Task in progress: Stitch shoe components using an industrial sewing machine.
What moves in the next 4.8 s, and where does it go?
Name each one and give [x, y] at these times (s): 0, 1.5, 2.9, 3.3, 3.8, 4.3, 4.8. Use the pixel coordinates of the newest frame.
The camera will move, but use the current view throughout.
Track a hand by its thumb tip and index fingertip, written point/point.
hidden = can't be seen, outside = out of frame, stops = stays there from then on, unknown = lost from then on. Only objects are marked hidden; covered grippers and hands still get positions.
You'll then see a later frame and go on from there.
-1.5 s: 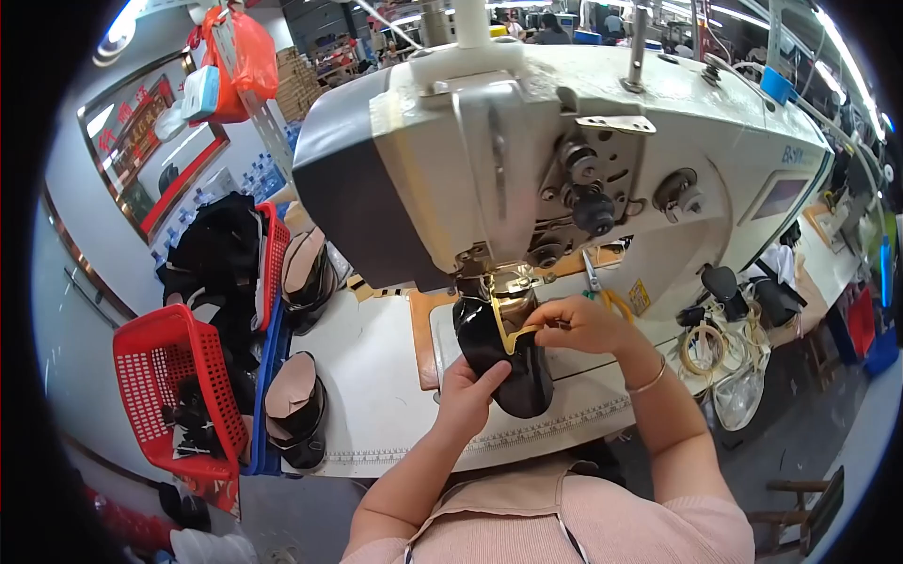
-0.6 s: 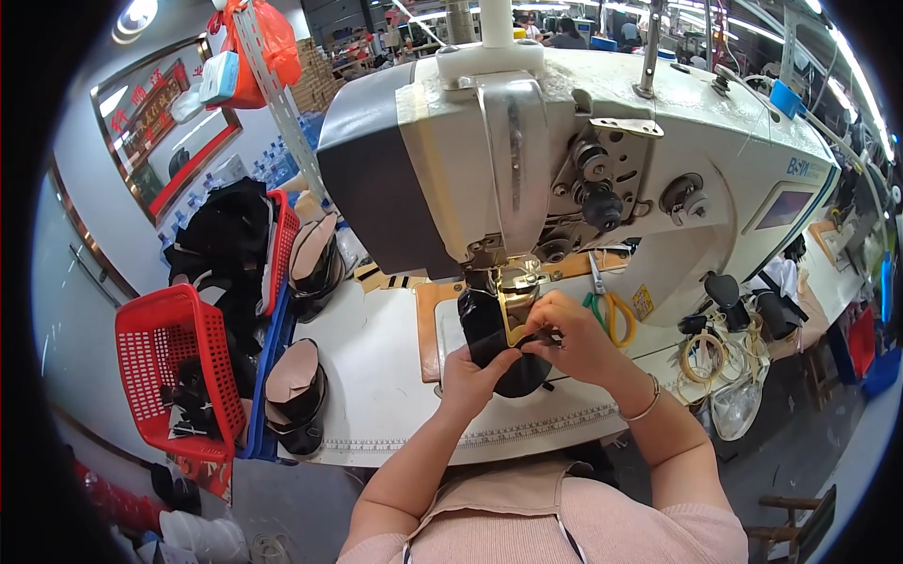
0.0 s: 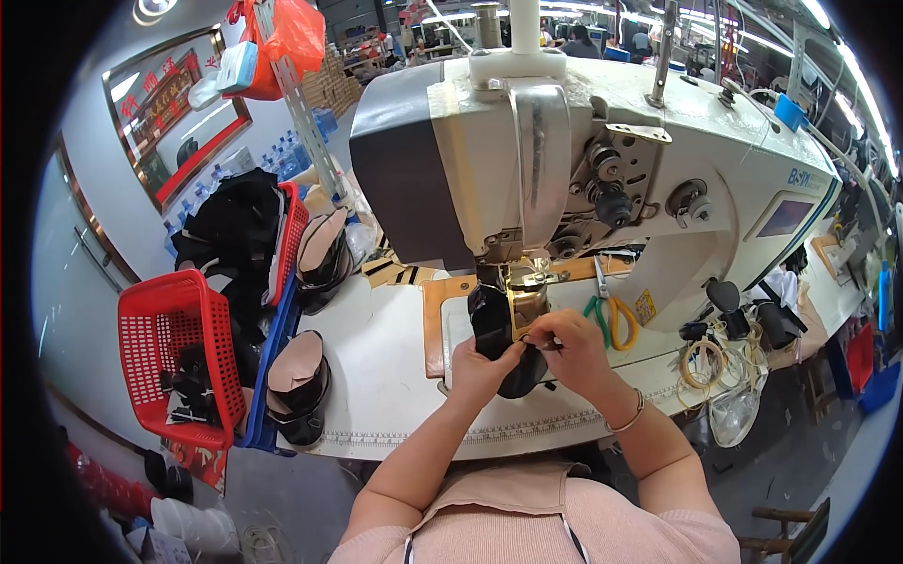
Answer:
black patent shoe upper with tan lining: [504, 338] [521, 343] [503, 330] [495, 330] [487, 323] [498, 319] [514, 321]
small dark thread snips: [547, 344] [570, 315] [540, 327] [531, 336] [527, 341] [557, 335] [547, 332]
left hand: [521, 348]/[514, 335] [502, 322]/[498, 320] [498, 305]/[495, 284] [485, 307]/[487, 285] [481, 322]/[478, 299] [464, 279]/[456, 260] [491, 325]/[504, 308]
right hand: [538, 339]/[542, 331] [543, 325]/[549, 324] [527, 312]/[528, 287] [522, 315]/[526, 290] [514, 322]/[525, 295] [561, 316]/[537, 290] [553, 319]/[531, 290]

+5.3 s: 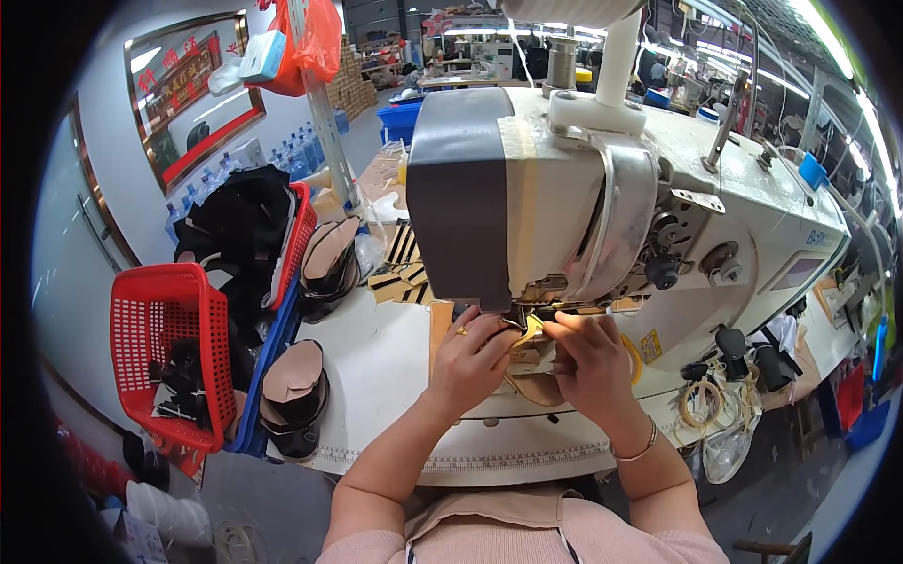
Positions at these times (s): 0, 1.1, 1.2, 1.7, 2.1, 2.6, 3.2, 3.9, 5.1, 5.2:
black patent shoe upper with tan lining: [529, 357] [533, 354] [534, 353] [517, 349] [494, 351] [495, 351] [501, 349] [508, 348] [506, 341] [508, 339]
small dark thread snips: hidden [596, 340] [598, 334] [592, 325] [586, 340] [579, 360] [568, 386] [590, 352] hidden hidden
left hand: [501, 346]/[512, 334] [500, 346]/[511, 336] [506, 347]/[514, 337] [501, 331]/[485, 303] [477, 351]/[481, 320] [479, 345]/[479, 318] [487, 347]/[472, 318] [491, 352]/[484, 331] [488, 339]/[485, 321] [486, 336]/[486, 322]
right hand: [568, 354]/[553, 326] [575, 339]/[585, 327] [578, 336]/[583, 322] [576, 328]/[582, 316] [552, 361]/[556, 347] [524, 367]/[532, 343] [551, 370]/[566, 340] [590, 338]/[587, 321] [564, 356]/[549, 335] [562, 359]/[548, 338]

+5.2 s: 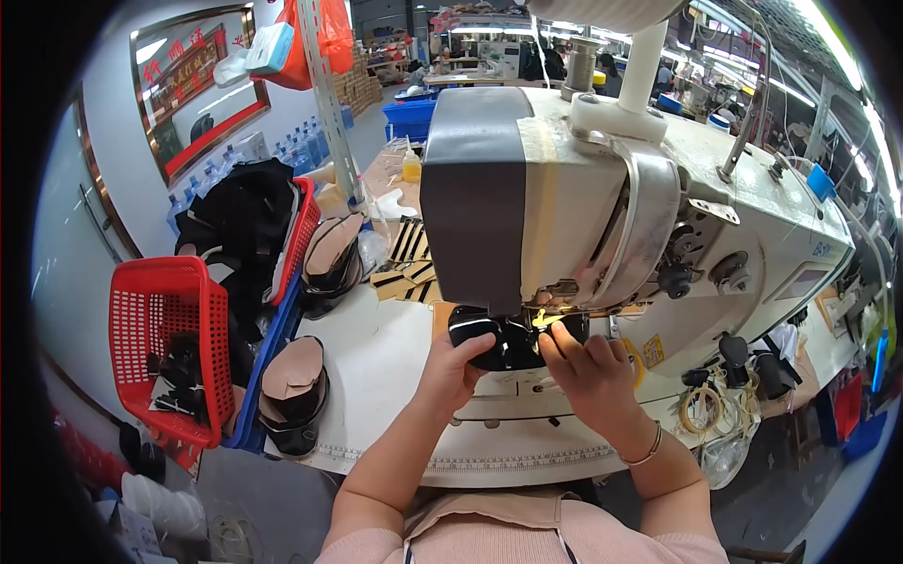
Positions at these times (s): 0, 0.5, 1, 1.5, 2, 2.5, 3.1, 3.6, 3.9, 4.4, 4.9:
black patent shoe upper with tan lining: [512, 341] [521, 341] [534, 352] [532, 350] [537, 358] [540, 358] [530, 360] [523, 351] [519, 349] [522, 347] [530, 344]
small dark thread snips: hidden hidden [582, 363] [582, 375] [594, 364] [606, 352] [570, 391] [560, 376] [558, 374] [557, 361] [573, 398]
left hand: [490, 337]/[490, 323] [506, 338]/[502, 320] [520, 342]/[507, 318] [521, 349]/[502, 314] [514, 346]/[502, 316] [511, 346]/[504, 318] [521, 351]/[507, 319] [515, 349]/[507, 324] [516, 360]/[509, 334] [514, 338]/[508, 315] [496, 337]/[497, 333]
right hand: [567, 363]/[553, 341] [564, 349]/[571, 323] [554, 359]/[576, 351] [552, 375]/[570, 353] [566, 376]/[564, 358] [580, 344]/[595, 329] [543, 389]/[550, 388] [536, 376]/[542, 376] [534, 372]/[540, 372] [534, 357]/[538, 362] [599, 319]/[602, 314]

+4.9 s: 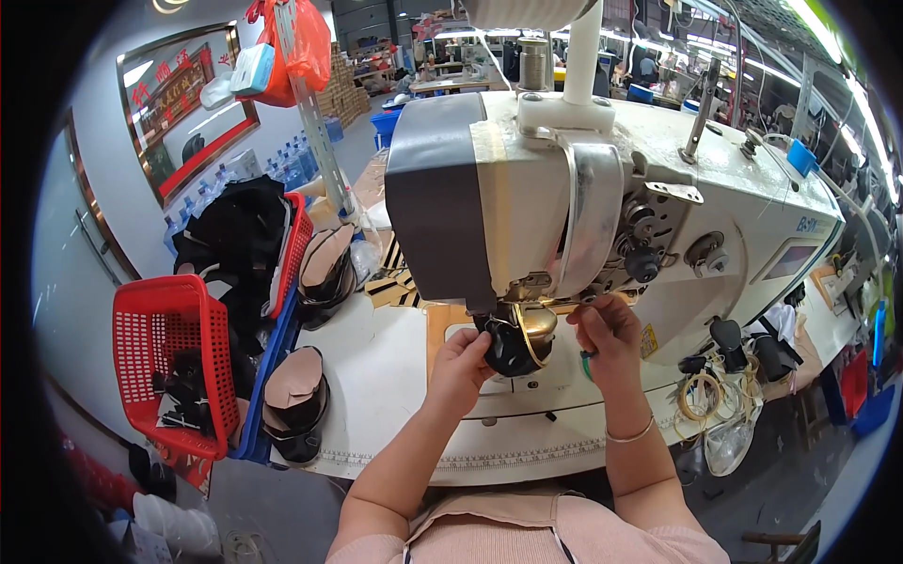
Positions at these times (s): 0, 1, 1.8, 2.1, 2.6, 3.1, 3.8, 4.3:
black patent shoe upper with tan lining: [516, 340] [326, 257] stops
black patent shoe upper with tan lining: [296, 389] [296, 389] [306, 362] [498, 444] [581, 393] [515, 358] [514, 372] [518, 373]
small dark thread snips: [566, 391] [593, 444] [532, 438] [574, 414] hidden hidden hidden hidden
left hand: [486, 335]/[487, 332] [343, 289]/[343, 284] [290, 374]/[300, 369] [457, 438]/[478, 436] [579, 429]/[576, 396] [511, 339]/[511, 339] [496, 334]/[488, 338] [498, 353]/[487, 357]
right hand: [585, 311]/[588, 306] [592, 435]/[592, 432] [519, 440]/[519, 428] [544, 421]/[561, 377] [613, 365]/[621, 363] [575, 322]/[568, 302] [528, 317]/[531, 312] [538, 333]/[536, 315]

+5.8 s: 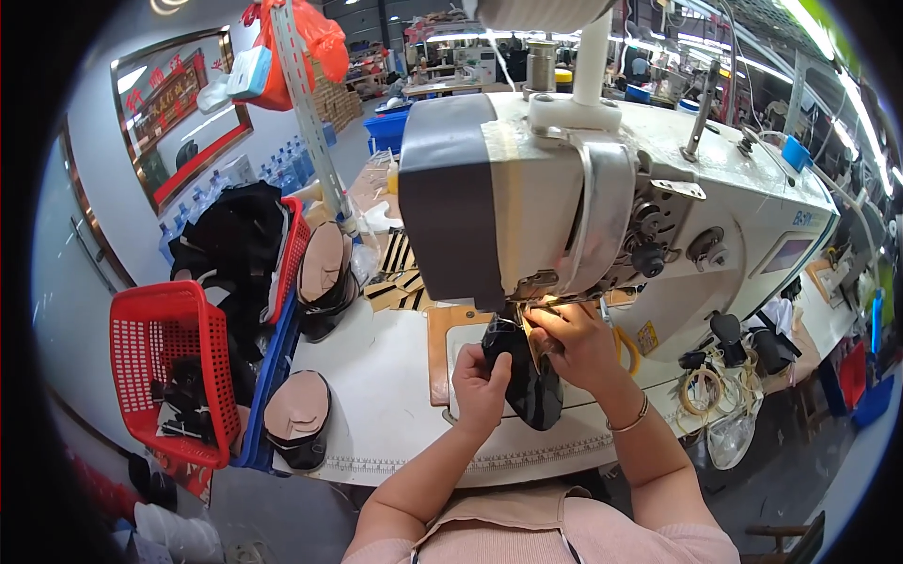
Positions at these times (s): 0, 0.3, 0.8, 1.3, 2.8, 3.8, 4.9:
black patent shoe upper with tan lining: [523, 371] [523, 368] [525, 369] [528, 370] [530, 364] [508, 360] [524, 353]
small dark thread snips: hidden hidden [587, 340] [569, 357] [590, 320] [545, 364] hidden
left hand: [507, 354]/[493, 359] [506, 352]/[492, 356] [527, 375]/[522, 359] [532, 371]/[526, 358] [518, 342]/[509, 329] [506, 330]/[503, 303] [500, 353]/[514, 336]
right hand: [542, 331]/[535, 312] [541, 333]/[535, 313] [572, 327]/[583, 314] [547, 370]/[554, 362] [559, 328]/[565, 319] [534, 347]/[540, 319] [561, 354]/[544, 326]

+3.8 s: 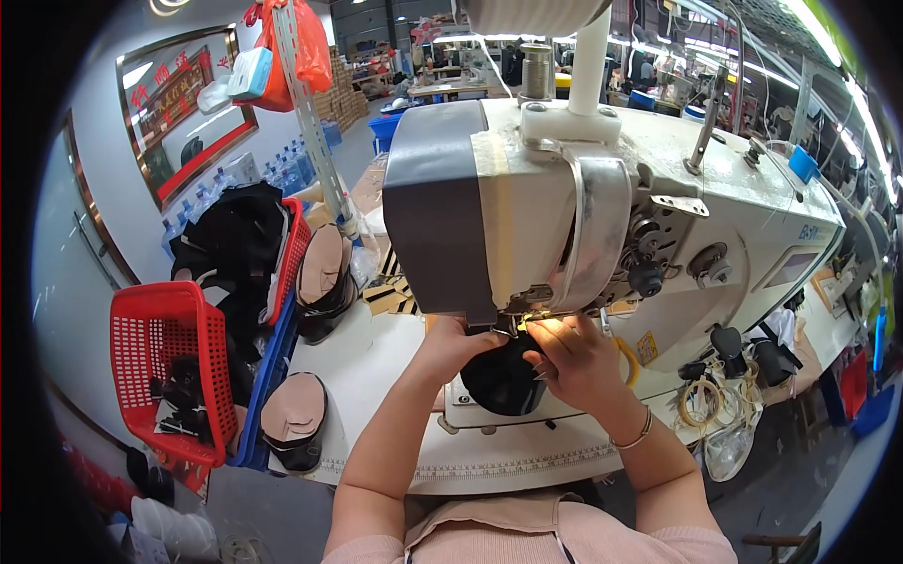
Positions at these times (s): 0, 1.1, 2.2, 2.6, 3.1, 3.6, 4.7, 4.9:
black patent shoe upper with tan lining: [504, 369] [520, 363] [526, 361] [528, 360] [514, 352] [484, 356] [495, 350] [495, 352]
small dark thread snips: [540, 375] hidden [569, 353] [581, 351] [586, 326] [539, 388] [581, 383] [579, 380]
left hand: [502, 339]/[500, 311] [496, 362]/[510, 345] [495, 345]/[502, 341] [497, 344]/[502, 340] [479, 330]/[465, 308] [476, 355]/[468, 325] [482, 346]/[470, 327] [485, 351]/[470, 331]
right hand: [530, 358]/[537, 329] [558, 364]/[540, 337] [568, 353]/[555, 322] [572, 341]/[586, 321] [572, 325]/[589, 312] [526, 369]/[528, 347] [554, 371]/[568, 364] [557, 367]/[562, 377]

